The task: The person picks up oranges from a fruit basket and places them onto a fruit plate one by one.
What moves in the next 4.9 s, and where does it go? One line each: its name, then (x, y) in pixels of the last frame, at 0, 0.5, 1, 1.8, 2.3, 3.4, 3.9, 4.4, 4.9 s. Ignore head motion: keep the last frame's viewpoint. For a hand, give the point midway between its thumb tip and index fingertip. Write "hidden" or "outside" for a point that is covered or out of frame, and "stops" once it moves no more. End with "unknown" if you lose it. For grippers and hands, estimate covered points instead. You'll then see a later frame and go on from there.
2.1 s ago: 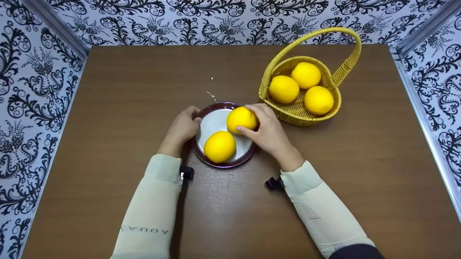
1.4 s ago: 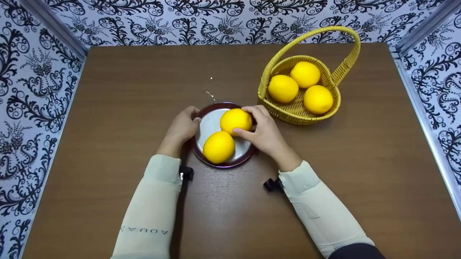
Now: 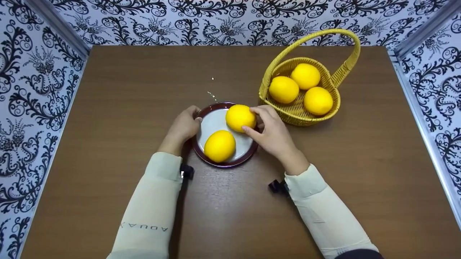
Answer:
orange: (318, 101) (318, 101) (318, 101) (318, 100) (318, 100) (314, 101) (314, 101) (313, 100) (308, 97)
right hand: (248, 121) (262, 115) (283, 102) (308, 97) (308, 99) (308, 102) (308, 102) (308, 100) (303, 100)

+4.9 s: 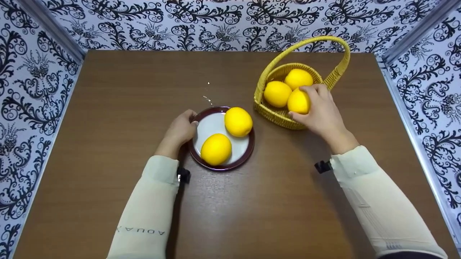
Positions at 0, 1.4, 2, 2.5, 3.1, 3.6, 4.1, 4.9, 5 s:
orange: (238, 122) (238, 122) (238, 122) (230, 118) (223, 115) stops
orange: (302, 101) (275, 120) (262, 128) (254, 129) (247, 130) stops
right hand: (297, 104) (271, 123) (257, 131) (249, 132) (242, 133) (241, 133) (241, 133) (249, 130) (252, 128)

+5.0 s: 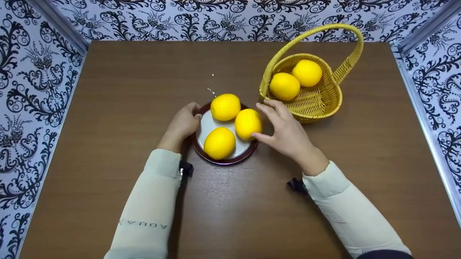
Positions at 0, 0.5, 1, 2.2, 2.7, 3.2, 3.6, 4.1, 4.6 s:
right hand: (256, 121) (270, 106) (281, 91) (281, 83) (282, 86) (282, 87) (285, 88) (286, 88) (289, 89)

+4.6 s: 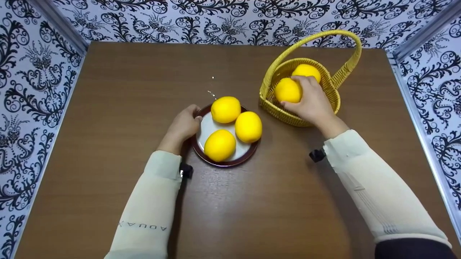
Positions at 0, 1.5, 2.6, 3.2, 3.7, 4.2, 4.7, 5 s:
orange: (289, 91) (290, 105) (275, 122) (267, 133) (254, 148) (246, 156) (242, 155) (240, 154)
right hand: (288, 92) (291, 107) (278, 126) (268, 138) (256, 152) (246, 160) (241, 161) (239, 159)

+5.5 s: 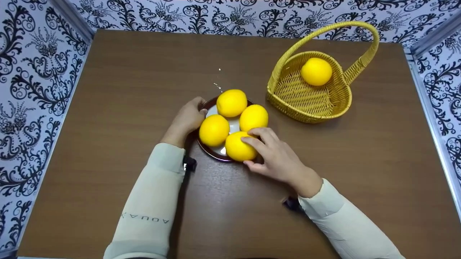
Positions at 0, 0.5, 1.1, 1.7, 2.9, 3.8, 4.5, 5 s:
right hand: (245, 153) (246, 151) (249, 150) (264, 136) (309, 89) (313, 64) stops

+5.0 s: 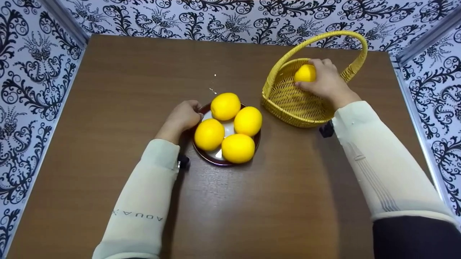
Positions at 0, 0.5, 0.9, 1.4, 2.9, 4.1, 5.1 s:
orange: (308, 76) (306, 77) (304, 79) (306, 83) (309, 92) (283, 101) (249, 113)
right hand: (304, 72) (306, 76) (303, 77) (305, 81) (307, 93) (280, 103) (245, 115)

